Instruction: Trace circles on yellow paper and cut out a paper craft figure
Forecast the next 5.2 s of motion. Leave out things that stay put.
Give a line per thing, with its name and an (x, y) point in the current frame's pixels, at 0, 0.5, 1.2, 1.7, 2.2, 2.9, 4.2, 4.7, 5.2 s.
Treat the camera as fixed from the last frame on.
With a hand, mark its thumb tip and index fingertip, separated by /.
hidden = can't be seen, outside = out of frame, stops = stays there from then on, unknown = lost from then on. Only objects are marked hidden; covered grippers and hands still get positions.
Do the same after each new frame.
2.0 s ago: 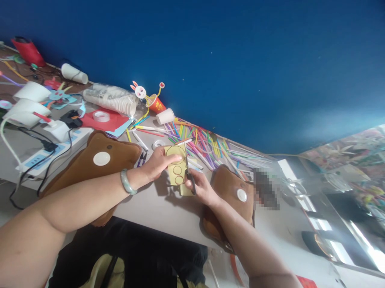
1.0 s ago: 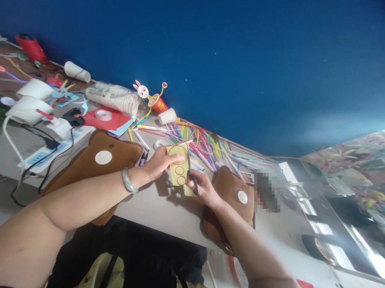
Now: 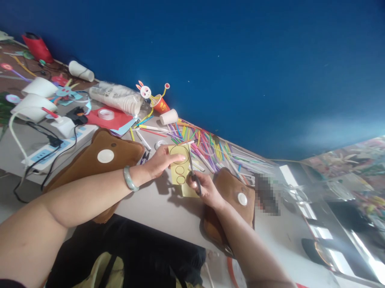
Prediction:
left hand: (187, 156)/(183, 158) (187, 156)/(184, 158) (186, 157)/(182, 157) (185, 156)/(182, 157) (185, 156)/(181, 156) (185, 155)/(182, 157) (187, 163)/(183, 166) stops
right hand: (189, 182)/(193, 186) (190, 183)/(194, 186) (191, 183)/(195, 186) (192, 183)/(197, 186) (192, 183)/(199, 186) stops

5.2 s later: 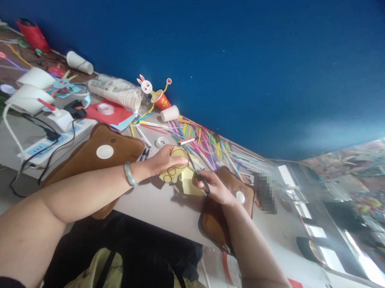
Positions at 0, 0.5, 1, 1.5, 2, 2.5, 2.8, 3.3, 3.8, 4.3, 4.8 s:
black-handled scissors: (198, 175) (199, 175) (201, 176) (202, 177) (204, 178) (205, 176) (207, 167) (198, 168) (210, 161) (205, 162) (195, 167)
yellow paper with traced circles: (174, 166) (174, 166) (174, 168) (174, 169) (174, 170) (174, 170) (177, 175) (180, 176) (190, 158) (183, 152) (179, 144)
left hand: (188, 160)/(182, 164) (188, 161)/(183, 165) (188, 164)/(182, 167) (189, 167)/(187, 167) (188, 168)/(185, 168) (188, 169)/(186, 170) (192, 177)/(186, 178) (187, 184)/(187, 181) (189, 159)/(182, 161) (191, 161)/(186, 164) (191, 153)/(186, 159)
right hand: (195, 183)/(201, 186) (198, 183)/(204, 187) (200, 185)/(207, 188) (203, 187)/(210, 189) (203, 187)/(212, 189) (203, 185)/(212, 187) (199, 173)/(203, 177) (189, 174)/(198, 179) (200, 164)/(203, 170) (195, 165)/(197, 171) (187, 178)/(187, 177)

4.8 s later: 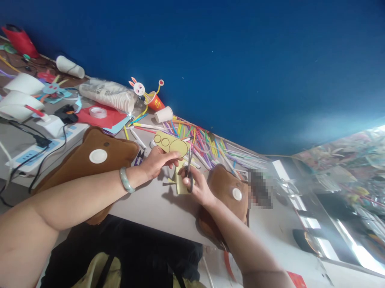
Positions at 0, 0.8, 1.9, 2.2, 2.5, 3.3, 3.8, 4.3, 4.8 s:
left hand: (185, 153)/(180, 159) (184, 157)/(183, 162) (184, 156)/(182, 159) (184, 156)/(182, 158) (184, 155)/(182, 158) (183, 154)/(181, 155) (183, 153)/(180, 155) (182, 151)/(178, 150) (181, 151)/(178, 148)
right hand: (182, 178)/(182, 177) (182, 178)/(185, 181) stops

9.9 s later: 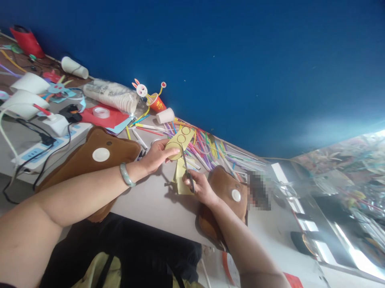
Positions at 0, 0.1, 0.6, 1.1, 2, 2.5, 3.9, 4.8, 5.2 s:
yellow paper with traced circles: (179, 143) (179, 143) (179, 143) (178, 143) (180, 147) (180, 147) (179, 149) stops

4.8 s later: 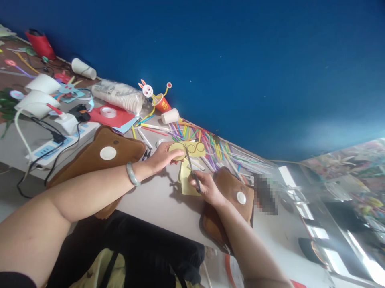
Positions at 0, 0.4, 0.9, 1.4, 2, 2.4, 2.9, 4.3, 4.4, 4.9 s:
black-handled scissors: (192, 172) (193, 172) (192, 172) (193, 173) (193, 174) (193, 174) (194, 174) (199, 176) stops
yellow paper with traced circles: (183, 150) (184, 152) (183, 152) (183, 153) (183, 157) (183, 157) (183, 157) (179, 161) stops
left hand: (184, 152)/(180, 157) (185, 154)/(180, 159) (185, 154)/(180, 159) (185, 152)/(176, 158) (186, 155)/(178, 160) (186, 155)/(180, 160) (185, 155)/(177, 160) (187, 158)/(183, 163) (187, 159)/(182, 164) (186, 162)/(182, 165)
right hand: (188, 180)/(194, 185) (189, 180)/(194, 185) (190, 181)/(194, 185) (189, 181)/(194, 185) (190, 182)/(194, 185) (191, 183)/(195, 186) (191, 182)/(194, 186) (198, 186)/(205, 189) stops

